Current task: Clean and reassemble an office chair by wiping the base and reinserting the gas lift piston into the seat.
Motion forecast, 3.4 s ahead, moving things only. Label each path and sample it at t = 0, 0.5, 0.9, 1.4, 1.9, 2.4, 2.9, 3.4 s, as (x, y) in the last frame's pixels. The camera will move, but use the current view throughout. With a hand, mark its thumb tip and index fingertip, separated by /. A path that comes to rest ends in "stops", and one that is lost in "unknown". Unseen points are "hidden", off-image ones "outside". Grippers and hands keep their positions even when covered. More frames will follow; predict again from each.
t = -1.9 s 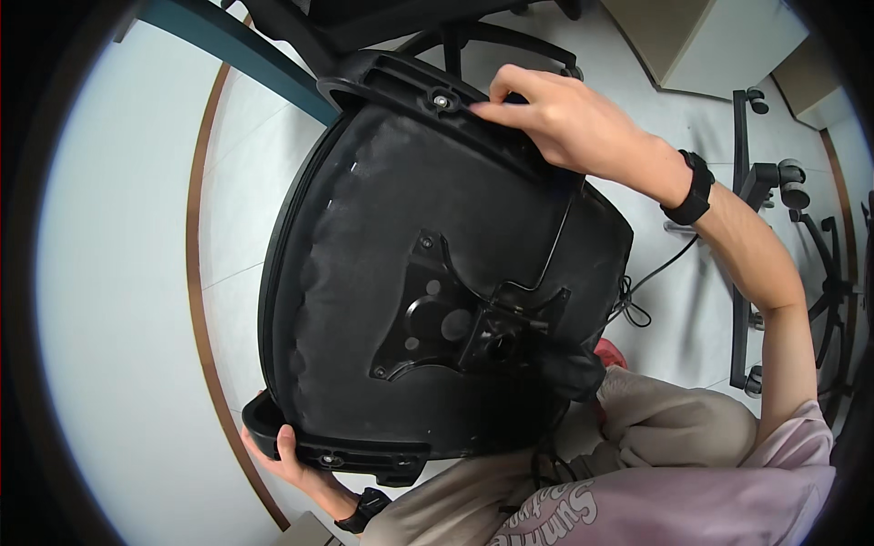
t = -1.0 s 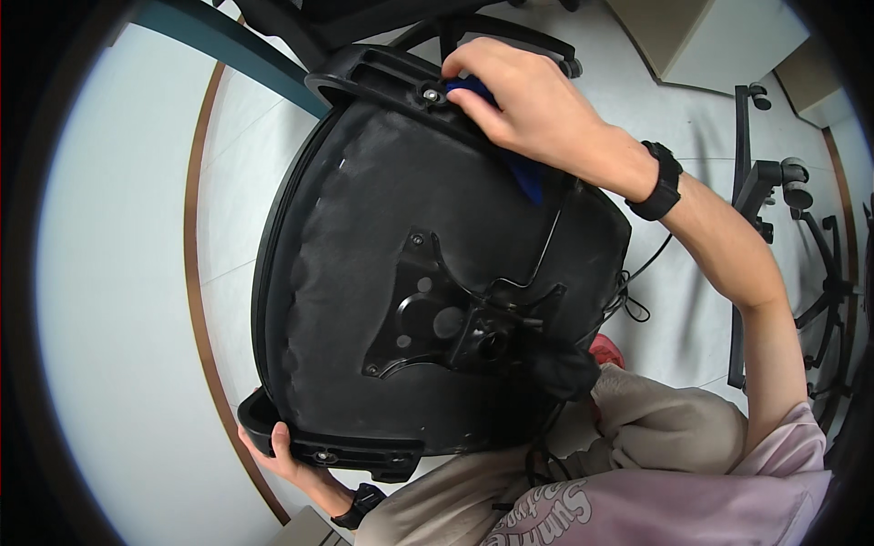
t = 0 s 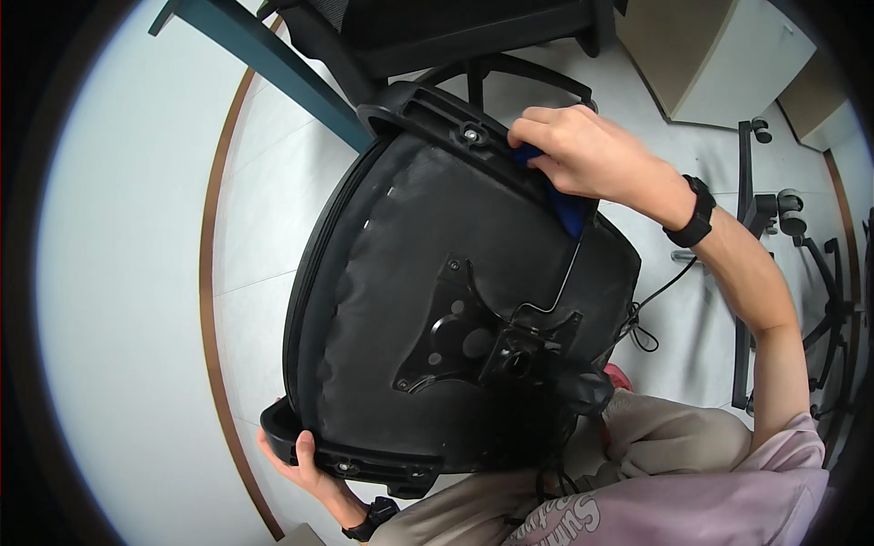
blue cleaning cloth: (560, 198) (553, 209) (573, 213) (594, 177) (547, 178) (512, 177) (573, 226) (576, 187)
black office chair seat: (457, 300) (455, 305) (458, 306) (457, 315) stops
right hand: (539, 158)/(526, 141) (530, 157)/(522, 149) (562, 170)/(550, 162) (583, 159)/(581, 137) (543, 176)/(537, 150) (547, 206)/(542, 190) (560, 187)/(557, 177) (562, 179)/(556, 162)

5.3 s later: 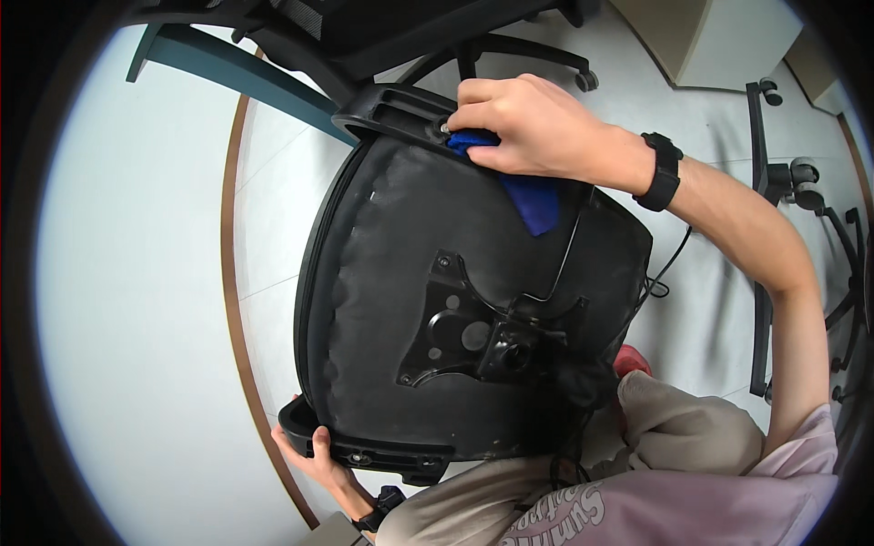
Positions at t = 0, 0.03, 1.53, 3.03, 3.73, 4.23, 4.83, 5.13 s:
blue cleaning cloth: (522, 188) (522, 189) (496, 144) (497, 161) (510, 135) (523, 105) (512, 134) (499, 150)
black office chair seat: (464, 298) (464, 297) (462, 296) (465, 302) (461, 306) (443, 321) (453, 305) (456, 302)
right hand: (483, 147)/(466, 130) (483, 148)/(469, 132) (413, 83)/(410, 61) (408, 99)/(412, 83) (412, 60)/(447, 43) (427, 47)/(447, 36) (455, 91)/(463, 80) (412, 86)/(425, 73)

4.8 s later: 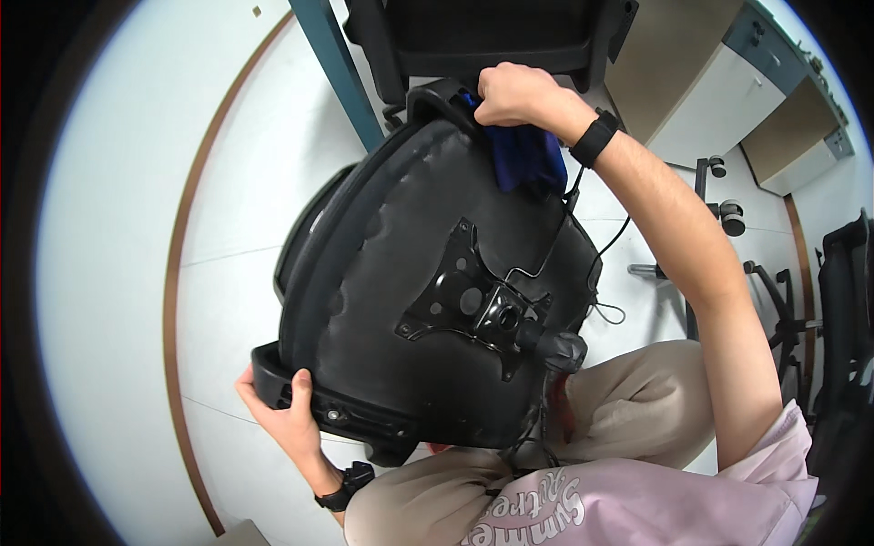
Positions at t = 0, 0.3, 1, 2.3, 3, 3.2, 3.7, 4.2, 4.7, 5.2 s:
blue cleaning cloth: (523, 154) (511, 163) (503, 172) (598, 170) (606, 263) (611, 292) stops
wheeled chair base with gas lift piston: (696, 253) (696, 253) (696, 253) (696, 253) (696, 253) (696, 253) (702, 281) (699, 283) (714, 318) (709, 321)
left hand: (296, 367)/(264, 365) (297, 368)/(262, 364) (294, 378)/(262, 370) (288, 376)/(257, 366) (282, 366)/(257, 358) (276, 365)/(250, 358) (278, 355)/(249, 344) (307, 373)/(259, 358) (441, 425)/(432, 402) (513, 430)/(512, 407)
right hand: (496, 110)/(499, 105) (467, 95)/(478, 89) (473, 114)/(467, 97) (610, 122)/(608, 113) (611, 280)/(616, 274) (634, 311)/(641, 305) (675, 311)/(691, 311) (675, 314)/(680, 318) (683, 368)/(686, 373) (677, 392)/(682, 387)

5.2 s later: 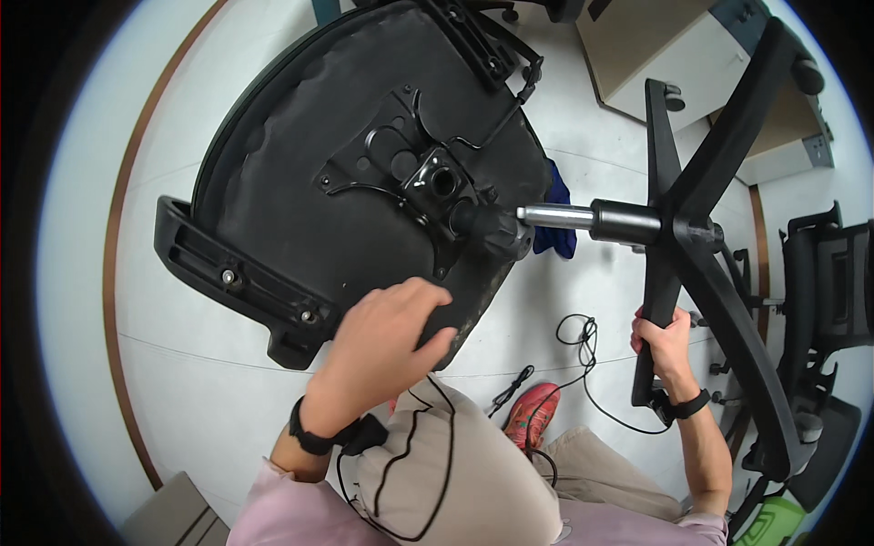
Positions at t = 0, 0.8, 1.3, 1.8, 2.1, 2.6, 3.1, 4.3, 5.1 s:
wheeled chair base with gas lift piston: (677, 225) (645, 173) (651, 163) (650, 161) (642, 160) (637, 169) (630, 161) (572, 185) (610, 228)
left hand: (444, 333)/(443, 300) (498, 270)/(485, 222) (525, 219)/(526, 203) (500, 183)/(533, 204) (489, 181)/(528, 211) (469, 177)/(498, 184) (470, 171)/(492, 182) (449, 221)/(451, 219) (321, 202)/(316, 175)
right hand: (635, 324)/(640, 319) (624, 286)/(628, 289) (629, 285)/(634, 276) (628, 279)/(632, 286) (625, 275)/(628, 282) (631, 256)/(645, 244) (629, 250)/(648, 235) (578, 262)/(584, 230) (582, 263)/(592, 237)

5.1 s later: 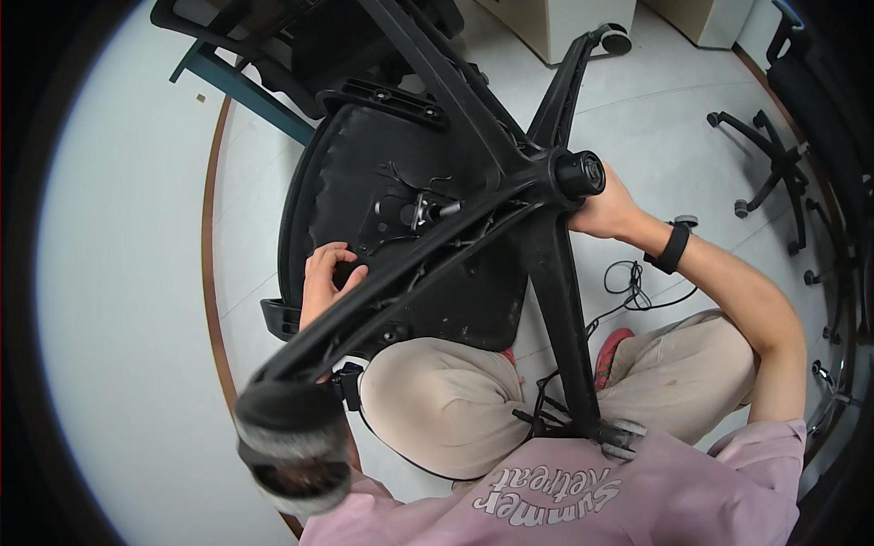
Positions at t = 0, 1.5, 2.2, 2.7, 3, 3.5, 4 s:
wheeled chair base with gas lift piston: (549, 182) (511, 209) (511, 185) (508, 196) (506, 204) (517, 218) (521, 223)
left hand: (361, 271)/(349, 257) (462, 140)/(439, 90) (460, 136)/(456, 89) (466, 132)/(447, 83) (464, 131)/(458, 80) (459, 79)/(459, 95) (461, 61)/(472, 97)
right hand: (553, 218)/(550, 194) (541, 229)/(547, 217) (530, 227)/(527, 201) (529, 237)/(534, 216) (530, 234)/(543, 218) (540, 236)/(555, 222) (540, 233)/(558, 220)

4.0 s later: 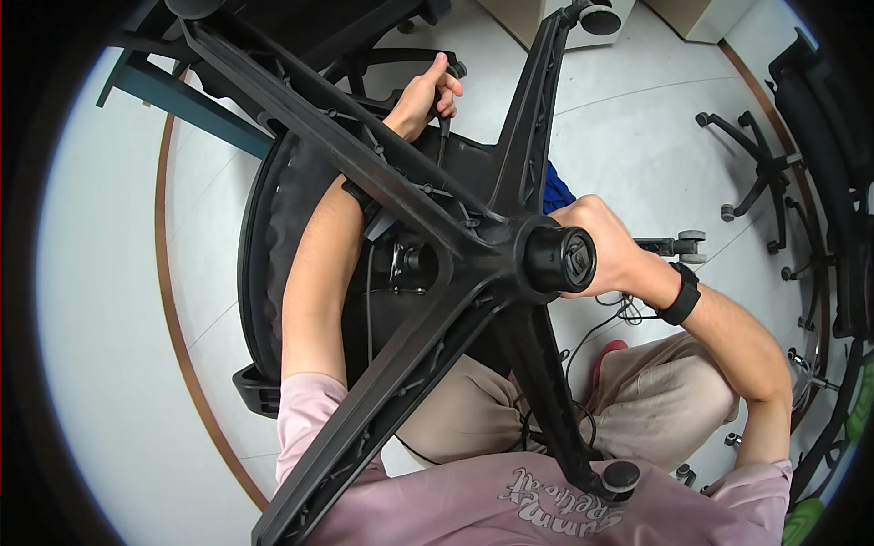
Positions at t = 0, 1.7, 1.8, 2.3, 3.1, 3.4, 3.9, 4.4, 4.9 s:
black office chair seat: (382, 262) (383, 263) (385, 259) (390, 254) (391, 269) (396, 266) (403, 264) (412, 271) (393, 282)
wheeled chair base with gas lift piston: (522, 259) (517, 269) (516, 261) (515, 250) (508, 242) (531, 236) (539, 238) (618, 227) (565, 215)
left hand: (446, 54)/(456, 96) (464, 74)/(451, 101) (469, 79)/(452, 99) (474, 81)/(459, 98) (397, 251)/(407, 209) (431, 296)/(426, 216) (443, 273)/(427, 223) (382, 259)/(359, 230) (417, 261)/(394, 226)
right hand: (543, 272)/(563, 257) (538, 278)/(554, 260) (537, 275)/(553, 262) (533, 282)/(547, 265) (529, 276)/(514, 252) (544, 276)/(528, 252) (561, 281)/(547, 256) (615, 251)/(610, 238) (568, 242)/(557, 228)

